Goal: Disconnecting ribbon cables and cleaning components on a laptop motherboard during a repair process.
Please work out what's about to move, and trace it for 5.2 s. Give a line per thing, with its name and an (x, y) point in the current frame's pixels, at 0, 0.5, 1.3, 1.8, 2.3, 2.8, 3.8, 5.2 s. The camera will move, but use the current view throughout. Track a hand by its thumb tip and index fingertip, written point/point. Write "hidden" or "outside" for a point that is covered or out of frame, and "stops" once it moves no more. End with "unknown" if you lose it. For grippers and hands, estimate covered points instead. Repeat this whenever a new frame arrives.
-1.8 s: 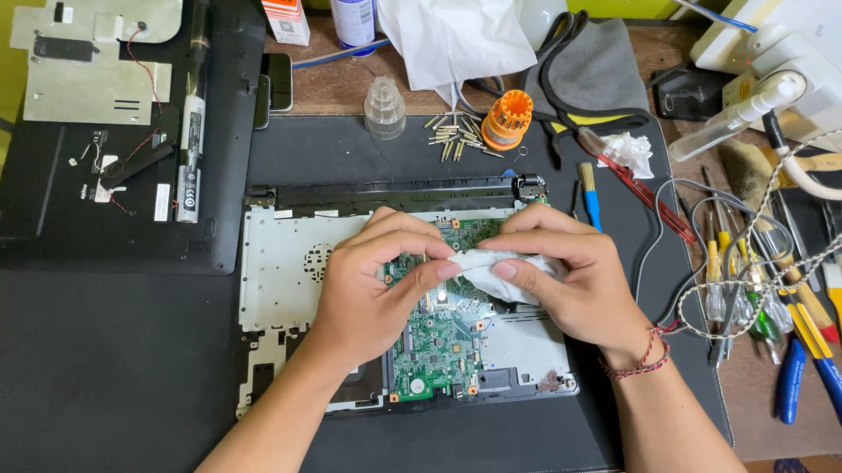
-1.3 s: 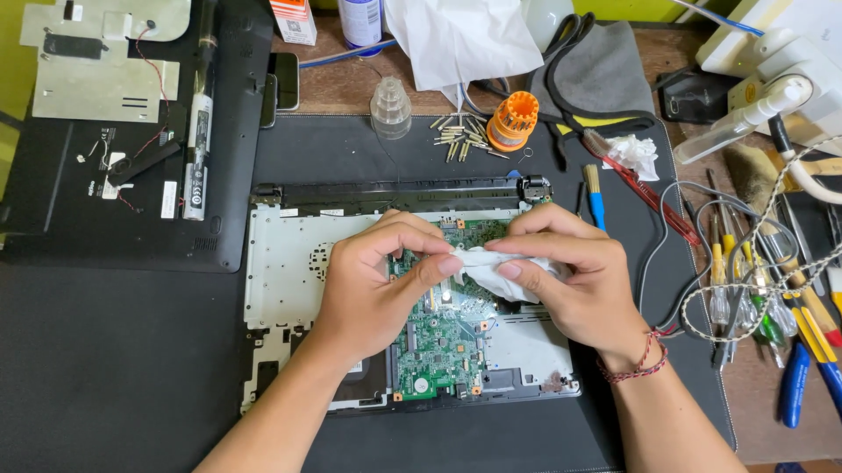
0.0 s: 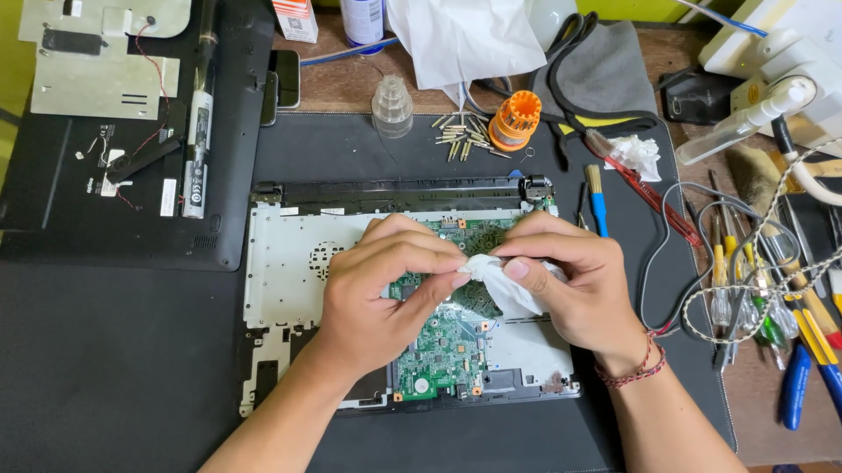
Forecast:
white tissue: (504, 284) (500, 290) (514, 266) (515, 272) (517, 273) (525, 262) (519, 275) (516, 277)
left hand: (467, 274)/(460, 269) (467, 270)/(451, 275) (460, 281)/(461, 253) (464, 291)/(468, 257) (467, 293)/(467, 257) (470, 298)/(469, 257) stops
right hand: (509, 265)/(493, 254) (503, 269)/(486, 258) (514, 250)/(502, 246) (515, 255)/(502, 248) (517, 258)/(503, 249) (529, 243)/(516, 236) (520, 259)/(507, 255) (515, 260)/(504, 254)

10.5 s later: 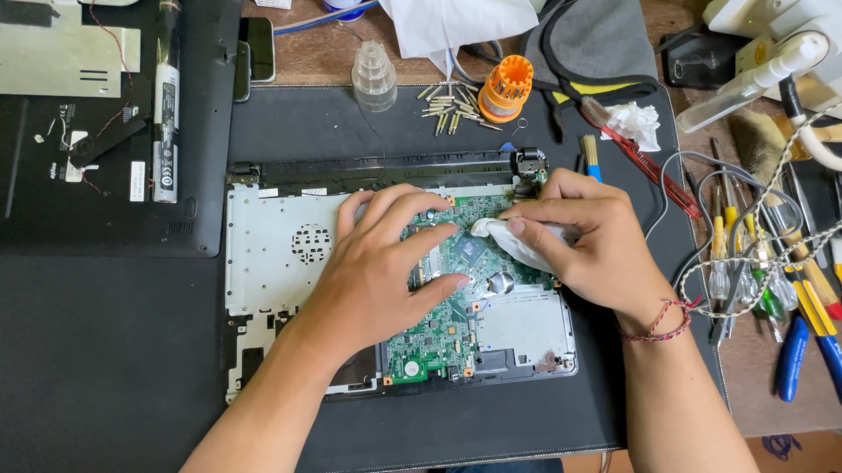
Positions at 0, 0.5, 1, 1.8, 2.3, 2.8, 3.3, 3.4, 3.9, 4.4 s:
white tissue: (509, 242) (497, 249) (493, 248) (498, 247) (507, 243) (494, 250) (503, 249) (505, 250) (505, 255) (502, 267)
left hand: (462, 285)/(454, 234) (464, 284)/(454, 235) (465, 284)/(455, 235) (463, 284)/(454, 235) (464, 285)/(454, 236) (465, 284)/(453, 235) (463, 286)/(453, 236) (462, 286)/(452, 236) (463, 285)/(453, 235) (476, 272)/(471, 252)
right hand: (514, 223)/(503, 213) (498, 236)/(487, 228) (497, 236)/(487, 230) (503, 232)/(491, 225) (512, 225)/(500, 218) (497, 239)/(487, 234) (506, 235)/(496, 230) (505, 237)/(497, 233) (509, 238)/(495, 233) (499, 253)/(483, 243)

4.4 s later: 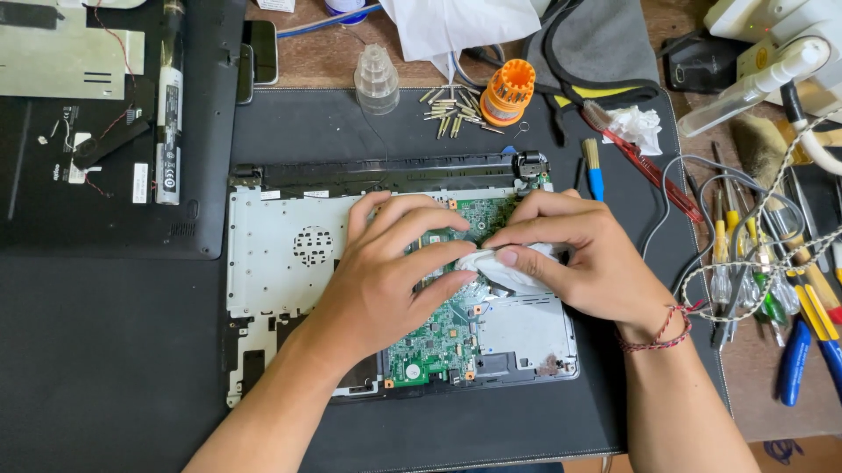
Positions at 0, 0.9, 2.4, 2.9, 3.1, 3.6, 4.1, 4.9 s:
white tissue: (503, 269) (501, 259) (489, 234) (483, 240) (481, 237) (502, 240) (495, 243) (492, 249)
left hand: (477, 275)/(471, 254) (462, 253)/(455, 249) (430, 230)/(425, 223) (448, 241)/(437, 237) (444, 240)/(443, 240) (443, 240)/(443, 229) (452, 256)/(450, 232) (449, 255)/(450, 234)
right hand: (500, 255)/(483, 245) (508, 243)/(495, 233) (529, 231)/(518, 210) (497, 250)/(485, 231) (499, 249)/(484, 225) (524, 236)/(502, 224) (511, 240)/(491, 230) (507, 242)/(487, 237)

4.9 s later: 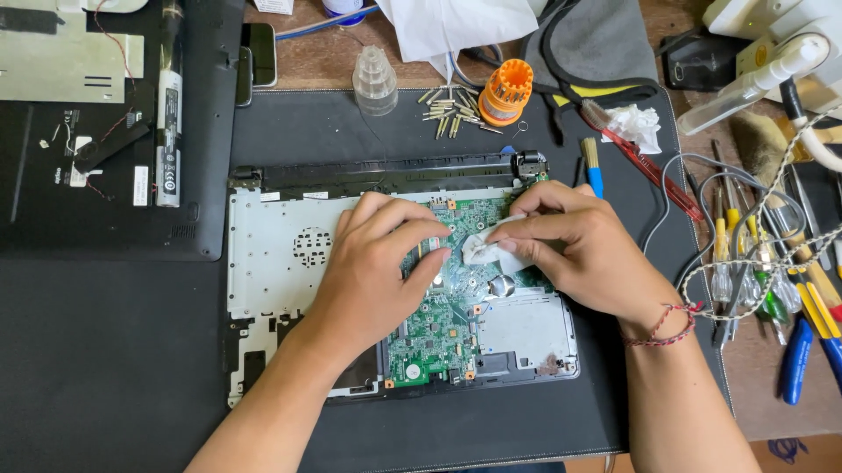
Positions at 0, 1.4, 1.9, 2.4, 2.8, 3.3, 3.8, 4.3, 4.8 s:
white tissue: (491, 248) (491, 250) (500, 238) (495, 237) (494, 240) (489, 244) (485, 246) (488, 247) (505, 236)
right hand: (505, 242)/(485, 237) (508, 244)/(487, 243) (518, 233)/(502, 230) (516, 232)/(498, 229) (514, 235)/(493, 232) (506, 239)/(487, 234) (502, 242)/(485, 237) (504, 245)/(486, 240) (523, 231)/(507, 229)

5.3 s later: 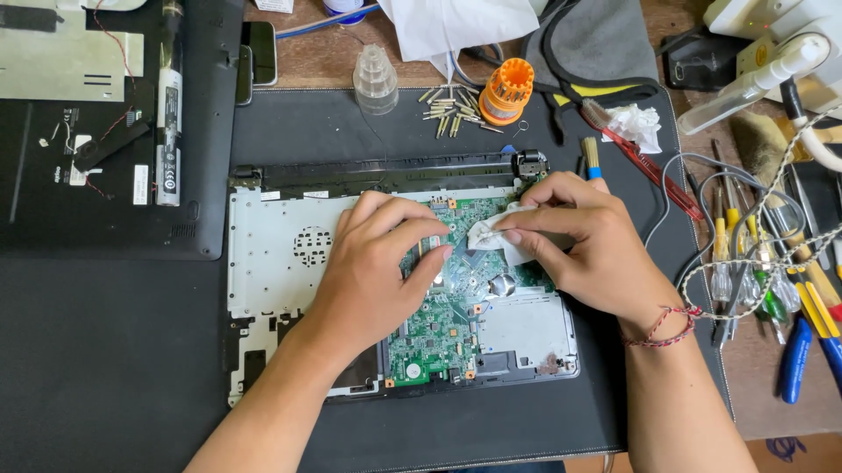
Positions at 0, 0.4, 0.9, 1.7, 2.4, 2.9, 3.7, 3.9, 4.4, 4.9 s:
white tissue: (497, 236) (502, 228) (541, 199) (560, 177) (520, 201) (491, 247) (480, 244) (482, 244) (486, 245) (505, 234)
metal tweezers: hidden (519, 224) (561, 192) (596, 177) (559, 195) (513, 239) (503, 237) (504, 237) (509, 237) (528, 228)
left hand: (449, 252)/(448, 233) (448, 252)/(447, 234) (449, 252)/(448, 234) (450, 253)/(448, 233) (429, 239)/(442, 220) (431, 235)/(441, 211) stops
right hand: (514, 232)/(497, 228) (526, 223)/(508, 221) (556, 192)/(550, 183) (583, 173)/(576, 161) (538, 195)/(533, 186) (500, 249)/(491, 240) (490, 247)/(482, 239) (492, 245)/(484, 237) (496, 246)/(488, 238) (514, 233)/(508, 225)

